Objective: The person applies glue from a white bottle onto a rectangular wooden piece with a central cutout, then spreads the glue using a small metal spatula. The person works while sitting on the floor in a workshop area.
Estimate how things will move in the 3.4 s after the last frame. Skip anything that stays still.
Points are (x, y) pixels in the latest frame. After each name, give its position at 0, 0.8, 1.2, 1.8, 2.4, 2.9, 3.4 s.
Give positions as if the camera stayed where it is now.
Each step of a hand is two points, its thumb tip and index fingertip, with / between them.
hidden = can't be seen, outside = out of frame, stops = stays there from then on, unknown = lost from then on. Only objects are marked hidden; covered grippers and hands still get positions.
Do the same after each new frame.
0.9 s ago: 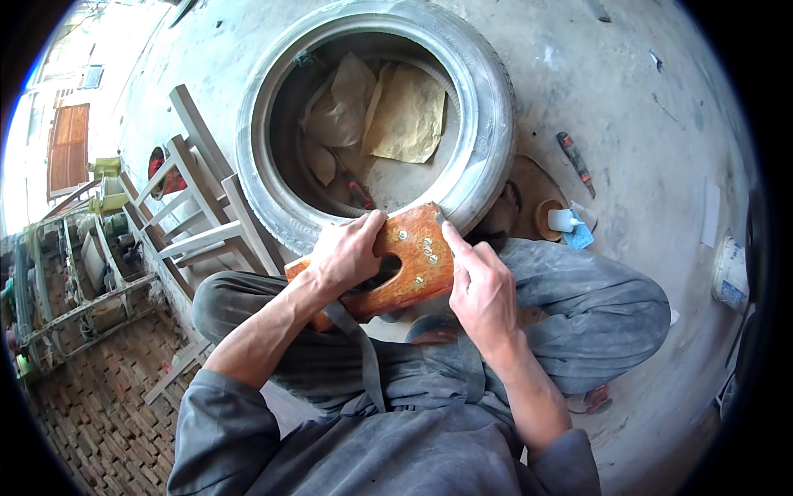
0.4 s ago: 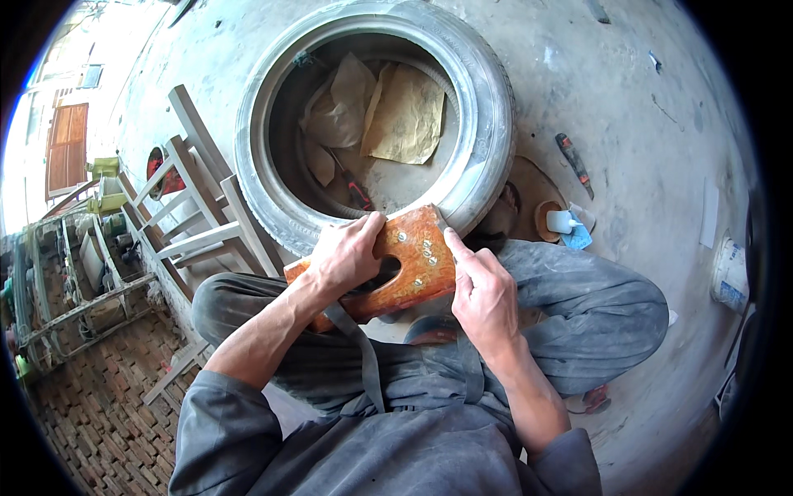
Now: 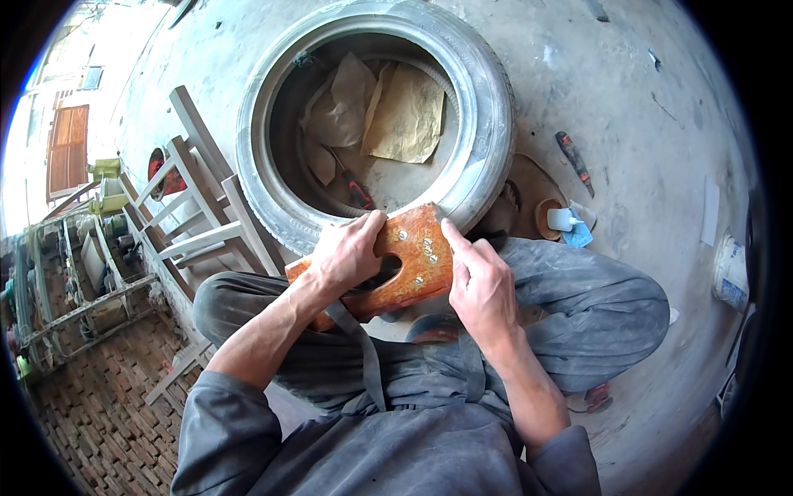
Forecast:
small metal spatula: (440, 217) (455, 246) (453, 250) (458, 277) (459, 268) (459, 265) (447, 234)
right hand: (459, 261)/(448, 223) (472, 285)/(463, 250) (470, 292)/(463, 257) (478, 311)/(467, 279) (478, 303)/(468, 271) (476, 299)/(467, 266) (467, 277)/(458, 240)

